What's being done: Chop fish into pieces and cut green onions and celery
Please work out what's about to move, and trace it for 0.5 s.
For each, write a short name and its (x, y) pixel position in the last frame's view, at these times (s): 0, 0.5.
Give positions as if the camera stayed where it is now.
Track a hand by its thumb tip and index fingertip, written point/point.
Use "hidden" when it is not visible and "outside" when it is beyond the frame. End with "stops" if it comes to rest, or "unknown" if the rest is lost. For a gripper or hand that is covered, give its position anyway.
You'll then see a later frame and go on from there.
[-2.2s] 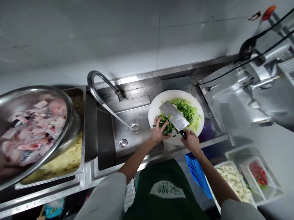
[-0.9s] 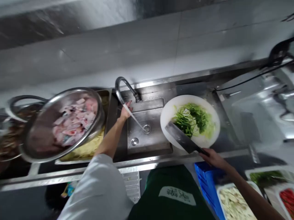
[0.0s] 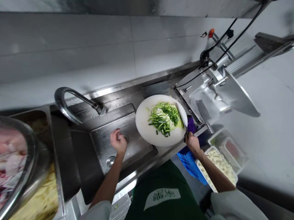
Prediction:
cleaver with black handle: (182, 118) (175, 108)
chopped green onions and celery: (164, 118) (176, 114)
left hand: (97, 131)/(98, 129) (140, 109)/(136, 104)
right hand: (164, 133)/(166, 134) (162, 123)/(162, 123)

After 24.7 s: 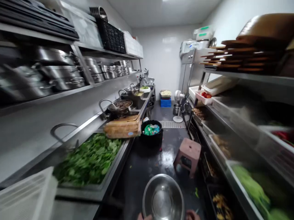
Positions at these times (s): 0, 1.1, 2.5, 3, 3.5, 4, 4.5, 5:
chopped green onions and celery: (145, 88) (145, 88) (124, 84) (122, 85) (118, 86) stops
small steel bowl: (163, 200) (147, 96) (117, 84) stops
right hand: (163, 212)/(163, 210) (144, 97)/(145, 99) (123, 84)/(122, 84) (123, 84)/(122, 85) (117, 80)/(117, 81) (116, 84)/(115, 85) (120, 85)/(119, 86) (118, 81)/(117, 82)

